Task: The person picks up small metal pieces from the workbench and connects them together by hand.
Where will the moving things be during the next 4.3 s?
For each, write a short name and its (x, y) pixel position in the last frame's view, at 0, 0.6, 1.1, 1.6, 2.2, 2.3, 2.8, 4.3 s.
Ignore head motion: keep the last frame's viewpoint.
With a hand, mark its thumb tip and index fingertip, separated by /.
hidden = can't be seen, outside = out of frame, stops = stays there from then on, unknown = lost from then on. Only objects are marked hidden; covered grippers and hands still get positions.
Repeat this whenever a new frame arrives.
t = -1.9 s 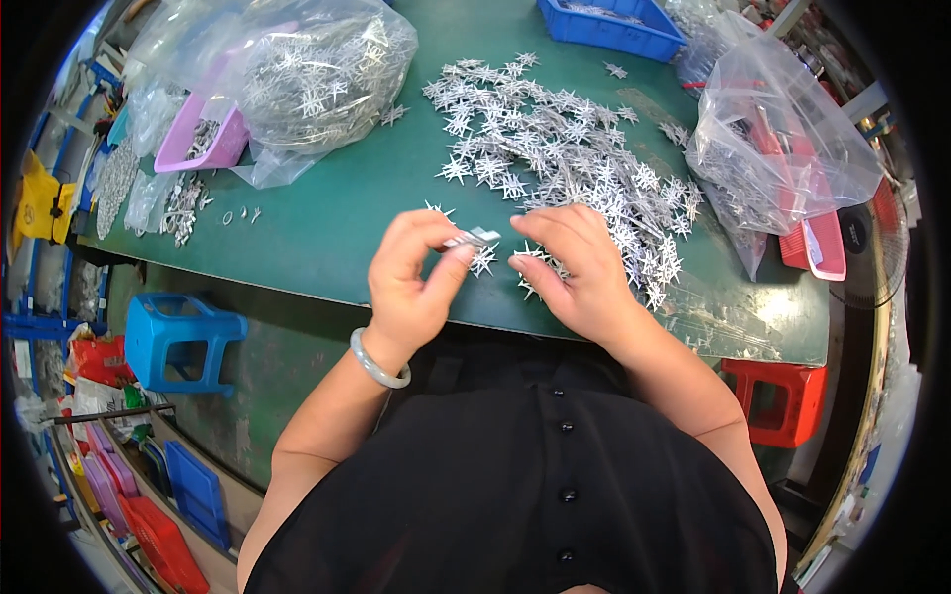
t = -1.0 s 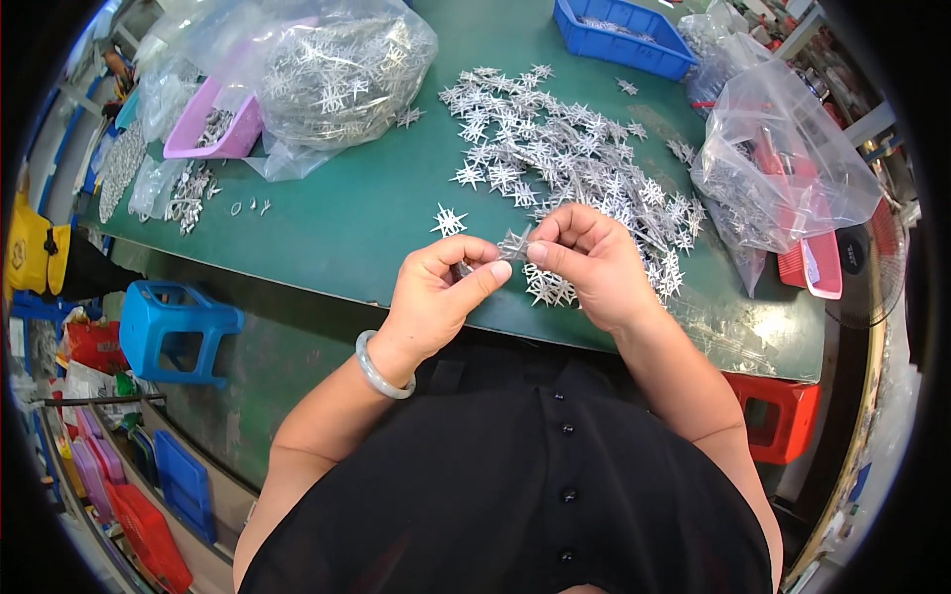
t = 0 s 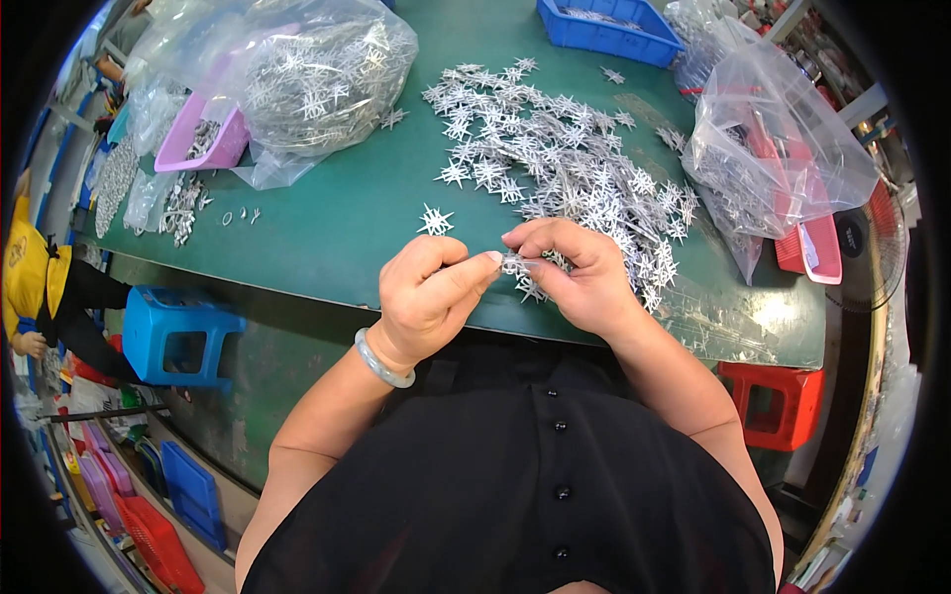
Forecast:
silver spider-shaped metal piece: hidden (403, 262) (383, 282) (429, 262) (459, 264) (460, 264) (462, 270) (494, 283)
silver spider-shaped metal piece: (516, 264) (403, 247) (383, 277) hidden hidden hidden hidden hidden
silver spider-shaped metal piece: (435, 221) (435, 221) (443, 223) (485, 232) (534, 250) (536, 251) (541, 259) (520, 258)
left hand: (488, 269)/(492, 257) (386, 241)/(392, 242) (380, 247)/(384, 232) (471, 243)/(474, 243) (504, 253)/(509, 241) (505, 254)/(511, 240) (514, 266)/(520, 245) (504, 236)/(520, 226)
right hand: (528, 264)/(527, 254) (489, 245)/(486, 230) (463, 215)/(443, 201) (506, 240)/(506, 235) (537, 257)/(537, 245) (541, 258)/(539, 243) (560, 252)/(558, 240) (563, 263)/(562, 247)

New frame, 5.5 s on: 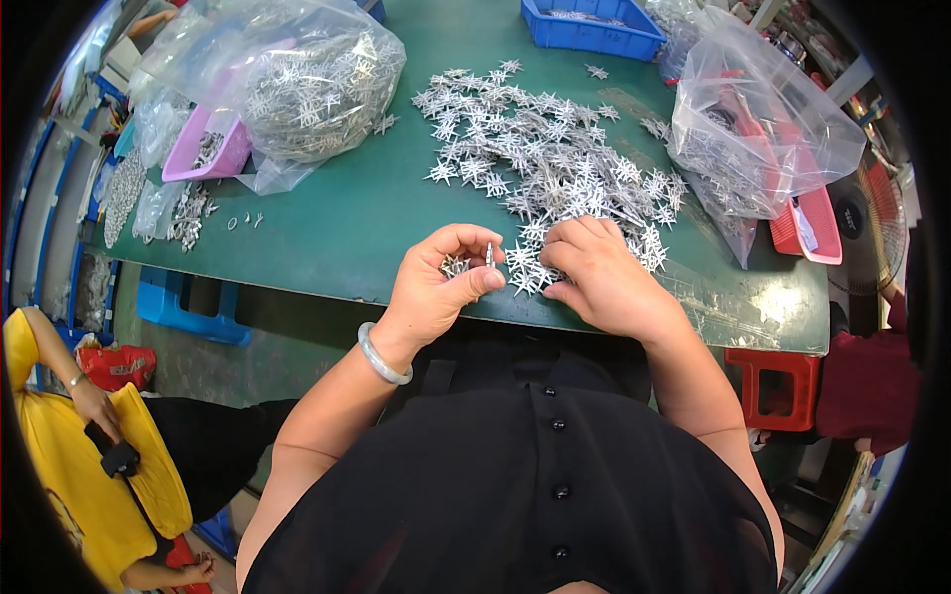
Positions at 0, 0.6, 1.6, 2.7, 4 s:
silver spider-shaped metal piece: (455, 267) (466, 266) hidden (546, 248) (544, 258)
silver spider-shaped metal piece: hidden (553, 238) (573, 233) (585, 249) (586, 263)
left hand: (501, 274)/(499, 240) (518, 279)/(509, 243) (576, 256)/(561, 218) (595, 272)/(589, 234) (590, 283)/(590, 246)
right hand: (558, 290)/(552, 265) (579, 237)/(575, 236) (596, 246)/(592, 236) (610, 251)/(599, 243) (602, 257)/(593, 259)

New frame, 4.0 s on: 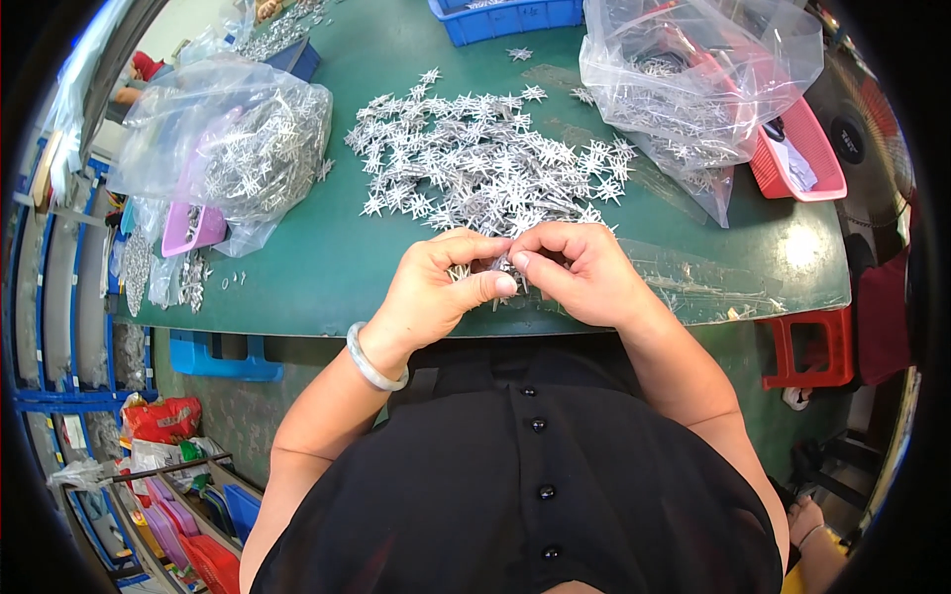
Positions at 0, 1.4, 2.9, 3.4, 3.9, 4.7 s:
silver spider-shaped metal piece: hidden (543, 224) (516, 221) (516, 225) (522, 224) (508, 239)
silver spider-shaped metal piece: hidden hidden (451, 225) (447, 236) (448, 241) (445, 283)
left hand: (512, 288)/(511, 248) (535, 92)/(534, 108) (441, 236)/(435, 229) (438, 249)/(434, 241) (445, 250)/(437, 243) (451, 248)/(456, 233)
right hand: (520, 258)/(515, 261) (548, 230)/(544, 199) (520, 229)/(524, 201) (518, 238)/(520, 211) (526, 235)/(513, 213) (511, 251)/(515, 237)

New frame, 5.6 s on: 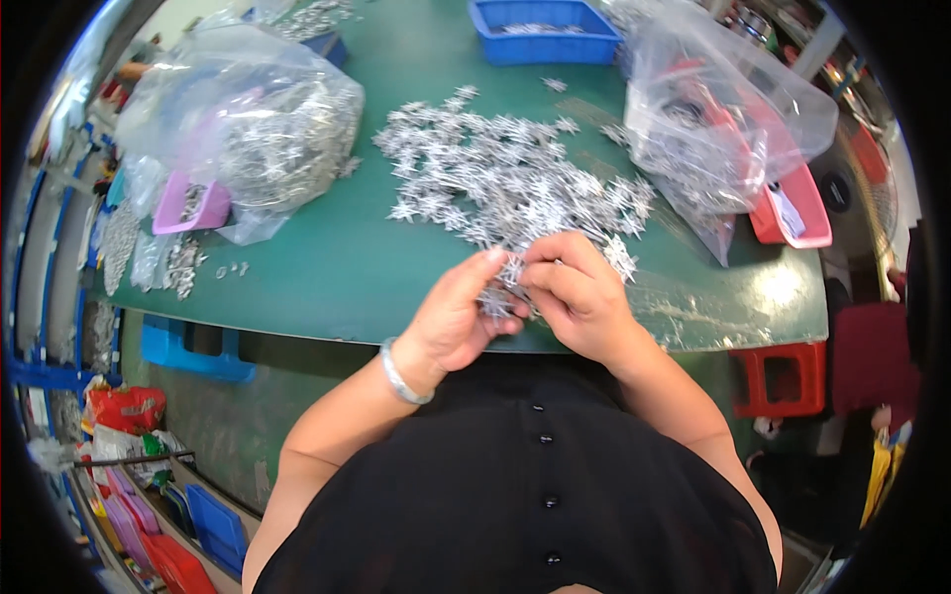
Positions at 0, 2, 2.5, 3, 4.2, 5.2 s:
silver spider-shaped metal piece: hidden hidden (497, 230) (496, 245) (496, 258) (495, 262)
silver spider-shaped metal piece: hidden hidden (555, 230) (559, 251) (524, 258) (520, 259)
left hand: (491, 249)/(518, 262) (499, 224)/(506, 208) (495, 242)/(495, 219) (502, 257)/(500, 234) (506, 268)/(507, 250) (499, 270)/(502, 255)
right hand: (538, 282)/(534, 276) (547, 248)/(546, 223) (561, 250)/(564, 218) (568, 259)/(557, 234) (535, 264)/(532, 253) (532, 262)/(529, 253)

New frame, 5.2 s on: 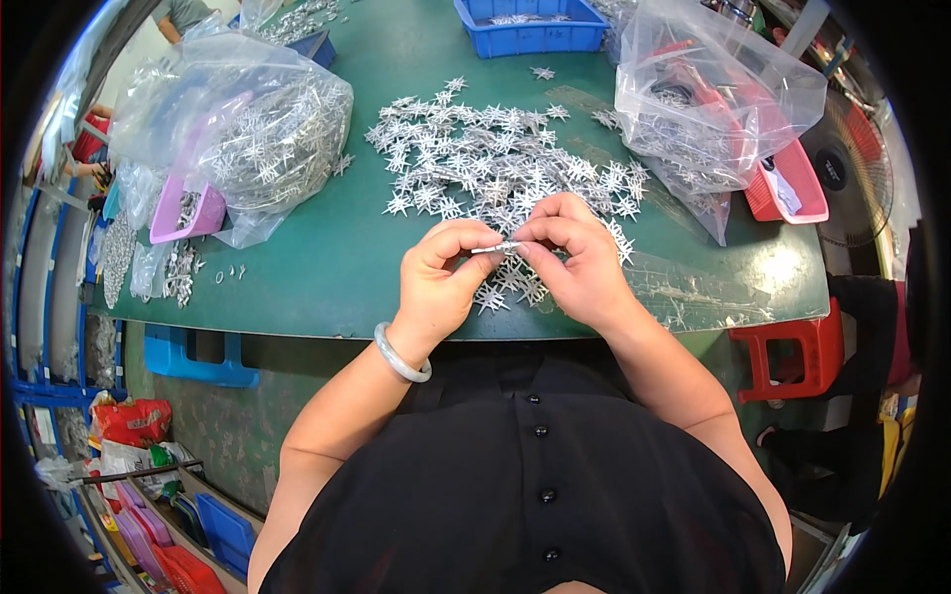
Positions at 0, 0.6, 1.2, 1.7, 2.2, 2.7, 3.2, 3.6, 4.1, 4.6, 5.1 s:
silver spider-shaped metal piece: (489, 249) (495, 245) (480, 243) (492, 254) (495, 256) (457, 238) (451, 243) (442, 280) (451, 258) hidden hidden
silver spider-shaped metal piece: (514, 245) (514, 243) (517, 237) (530, 242) (533, 247) (478, 230) (454, 237) (445, 276) hidden hidden hidden
left hand: (493, 257)/(496, 242) (482, 260)/(497, 250) (496, 250)/(496, 226) (503, 256)/(506, 243) (502, 258)/(508, 242) (478, 240)/(476, 223) (428, 241)/(446, 205) (446, 239)/(459, 213) (497, 246)/(496, 231) (500, 245)/(497, 239) (501, 254)/(502, 238)
right hand: (527, 247)/(522, 238) (528, 248)/(522, 240) (536, 247)/(532, 191) (534, 251)/(527, 236) (535, 255)/(525, 237) (540, 245)/(533, 217) (532, 252)/(536, 226) (534, 247)/(539, 223) (532, 250)/(521, 224) (526, 255)/(519, 221) (530, 251)/(525, 239)

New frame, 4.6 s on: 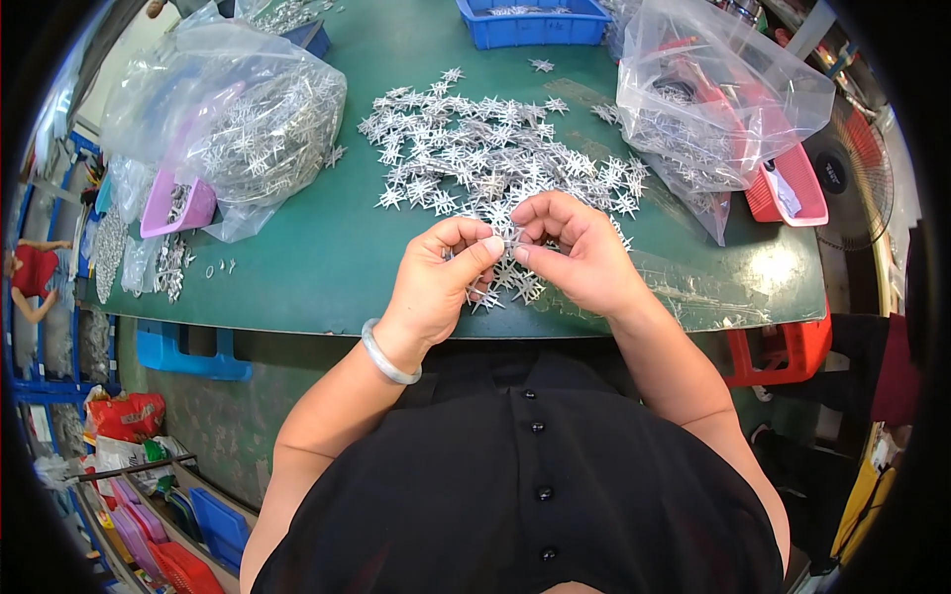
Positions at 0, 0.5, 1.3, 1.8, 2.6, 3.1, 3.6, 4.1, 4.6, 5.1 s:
silver spider-shaped metal piece: hidden hidden (423, 283) (433, 289) (427, 259) (416, 275) (413, 294) (437, 266) (439, 265) (422, 264)
silver spider-shaped metal piece: (507, 238) (504, 242) (418, 261) (416, 251) (419, 251) (420, 251) (412, 272) hidden hidden hidden
silver spider-shaped metal piece: hidden hidden hidden hidden hidden hidden hidden (490, 248) (495, 245) (698, 75)
left hand: (495, 242)/(491, 236) (495, 251)/(496, 235) (414, 231)/(435, 227) (442, 241)/(445, 230) (462, 246)/(467, 236) (415, 243)/(422, 212) (423, 253)/(423, 227) (474, 259)/(479, 238) (479, 252)/(485, 241) (461, 254)/(464, 234)
right hand: (521, 253)/(514, 218) (525, 248)/(520, 237) (494, 262)/(503, 244) (503, 253)/(504, 248) (538, 213)/(537, 207) (614, 159)/(615, 136) (517, 259)/(520, 254) (515, 246)/(519, 247) (518, 244)/(517, 245) (707, 100)/(709, 93)

